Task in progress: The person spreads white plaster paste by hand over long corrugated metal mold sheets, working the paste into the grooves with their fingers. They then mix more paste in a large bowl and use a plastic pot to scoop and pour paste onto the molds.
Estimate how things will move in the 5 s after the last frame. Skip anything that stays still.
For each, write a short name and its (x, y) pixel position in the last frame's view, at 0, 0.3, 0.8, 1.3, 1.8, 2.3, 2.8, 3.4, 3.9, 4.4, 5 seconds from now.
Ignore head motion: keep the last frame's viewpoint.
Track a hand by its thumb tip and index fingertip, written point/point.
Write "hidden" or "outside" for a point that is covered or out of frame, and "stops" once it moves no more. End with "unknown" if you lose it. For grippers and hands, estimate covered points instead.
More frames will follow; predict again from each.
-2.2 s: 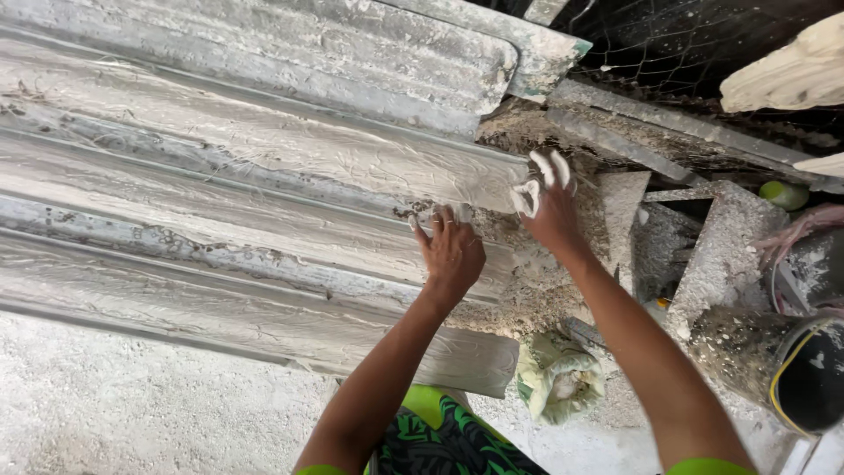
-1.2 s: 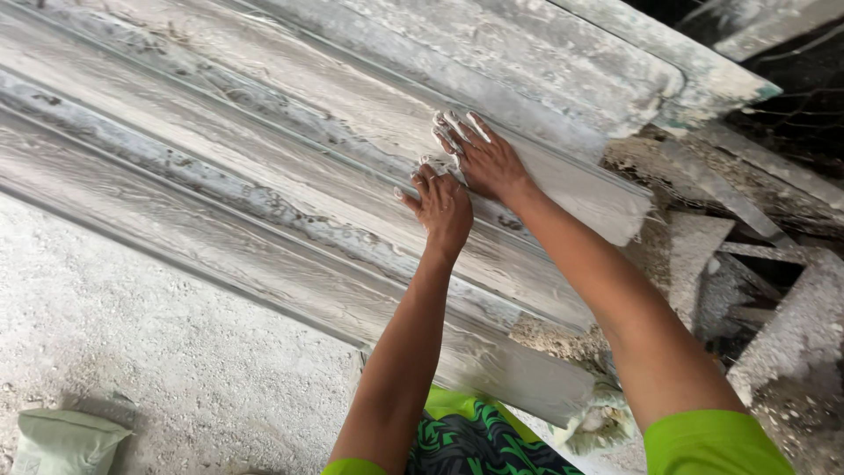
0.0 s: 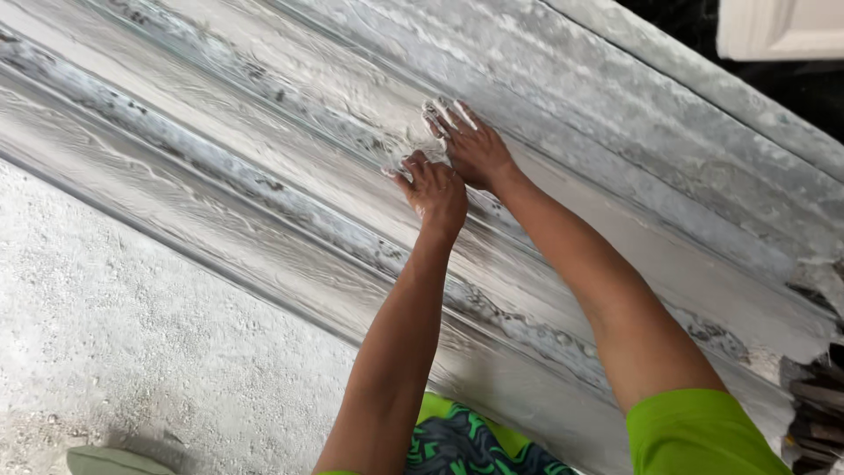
left hand: (450, 175)/(432, 159) (388, 143)/(373, 133) (274, 75)/(266, 64) (147, 14)/(137, 2) outside outside outside outside outside outside outside
right hand: (437, 155)/(423, 111) (362, 122)/(347, 73) (247, 52)/outside outside outside outside outside outside outside outside (249, 40)/outside

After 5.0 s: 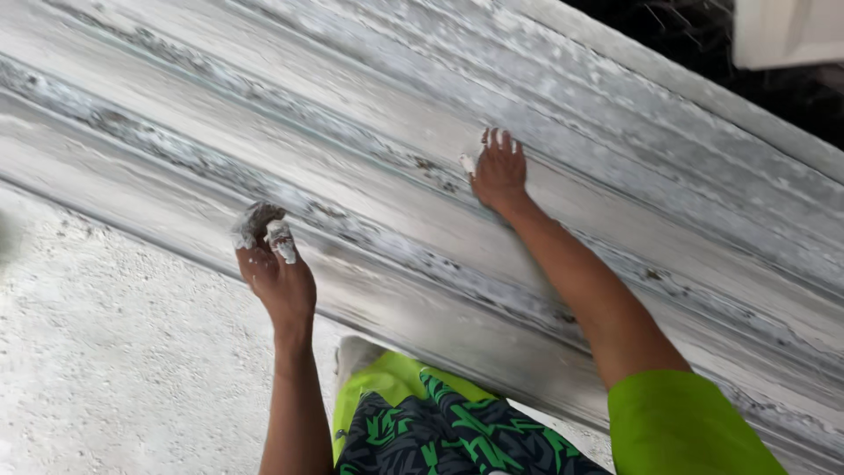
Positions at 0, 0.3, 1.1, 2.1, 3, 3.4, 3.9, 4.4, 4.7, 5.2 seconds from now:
left hand: (278, 227)/(269, 211) (418, 315)/(402, 295) (800, 451)/(775, 430) outside/(795, 461) (357, 366)/(327, 344) (159, 259)/(130, 238) outside (25, 155)/outside (45, 142)/(34, 135) (40, 118)/(40, 94)
right hand: (471, 172)/(489, 135) (564, 209)/(584, 171) (836, 346)/outside (804, 332)/(797, 303) (489, 169)/(466, 126) (295, 83)/(275, 37) (118, 10)/outside outside outside (176, 16)/outside

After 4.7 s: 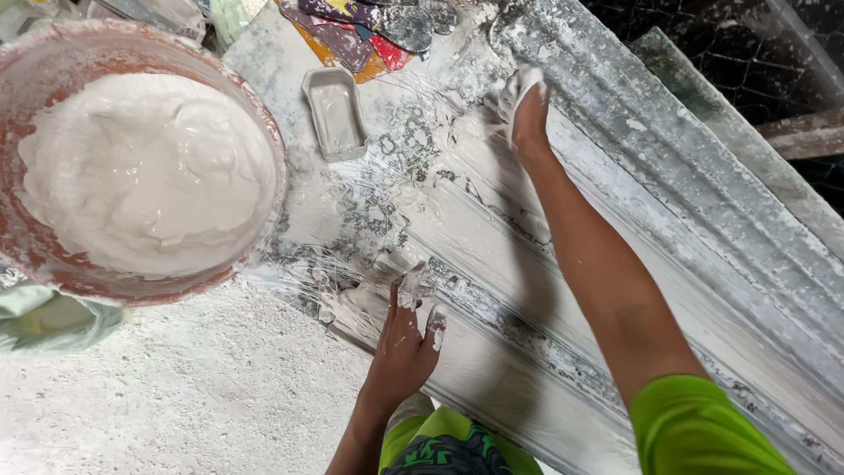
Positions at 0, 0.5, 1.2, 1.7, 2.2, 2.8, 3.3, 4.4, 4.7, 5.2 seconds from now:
left hand: (434, 328)/(421, 317) (458, 319)/(441, 280) (445, 330)/(429, 319) (437, 320)/(420, 313) (458, 308)/(434, 266) (471, 314)/(454, 269) (479, 313)/(462, 273) (654, 441)/(663, 397) (653, 439)/(661, 413) (657, 430)/(661, 403)
right hand: (509, 81)/(510, 77) (519, 179)/(542, 158) (434, 136)/(432, 98) (519, 71)/(537, 62) (476, 201)/(488, 203) (561, 235)/(570, 215) (496, 187)/(531, 166) (726, 319)/(731, 308) (713, 311)/(718, 303) (727, 354)/(723, 334)

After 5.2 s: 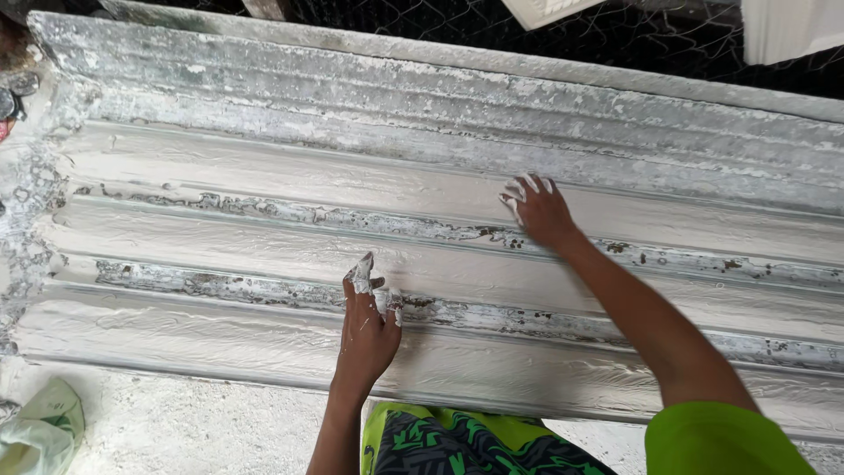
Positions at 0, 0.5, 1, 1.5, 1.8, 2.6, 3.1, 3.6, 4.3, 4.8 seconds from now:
bunch of thin wire loops: hidden hidden hidden hidden hidden (441, 204) (427, 256) (513, 272) stops
left hand: (393, 310)/(375, 283) (407, 293)/(396, 269) (503, 274)/(486, 226) (477, 284)/(459, 237) (479, 288)/(468, 258) (436, 291)/(433, 261) (421, 270)/(423, 276) (498, 286)/(495, 289) stops
right hand: (510, 208)/(500, 192) (549, 220)/(554, 189) outside outside outside (479, 227)/(482, 196) (534, 219)/(549, 191) outside outside unknown

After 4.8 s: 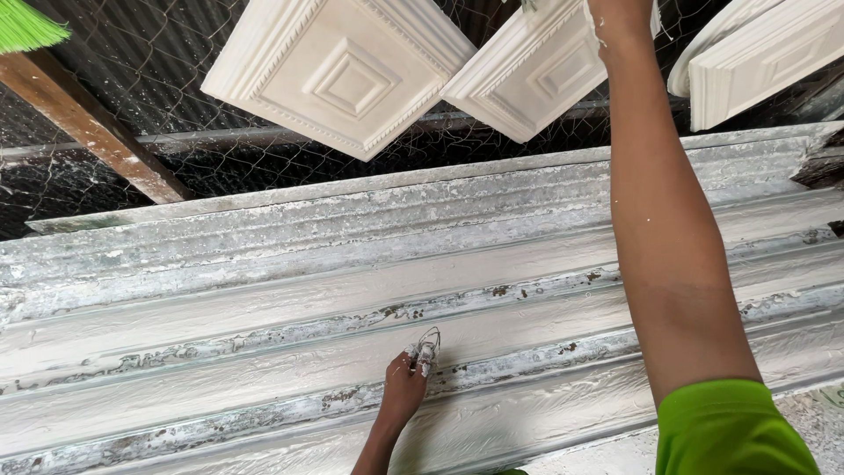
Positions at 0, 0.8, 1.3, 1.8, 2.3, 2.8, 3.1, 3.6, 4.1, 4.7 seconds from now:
bunch of thin wire loops: (427, 348) (406, 358) (270, 417) outside outside outside outside outside outside outside
thin bent wire loop: hidden (556, 136) (282, 379) (31, 328) outside stops
left hand: (419, 364)/(416, 369) (399, 376)/(396, 378) (270, 434)/(266, 437) outside outside outside outside outside outside outside

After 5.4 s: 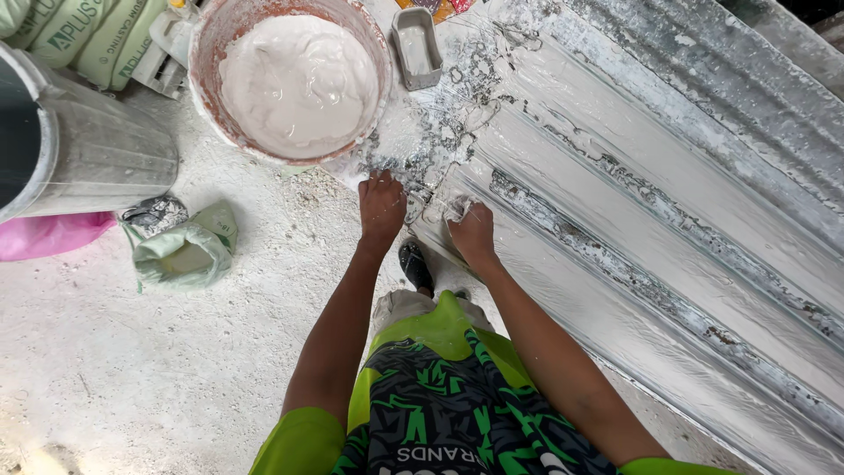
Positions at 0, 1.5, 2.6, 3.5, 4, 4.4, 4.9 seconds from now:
left hand: (403, 191)/(400, 185) (472, 257)/(478, 233) (484, 268)/(486, 255) (412, 253)/(411, 246) (407, 302)/(399, 289) (414, 271)/(410, 251) (430, 236)/(433, 222)
right hand: (443, 214)/(461, 205) (490, 243)/(502, 213) (511, 272)/(528, 236) (559, 305)/(577, 266) (406, 192)/(386, 167) (475, 135)/(491, 125) (437, 218)/(444, 181)

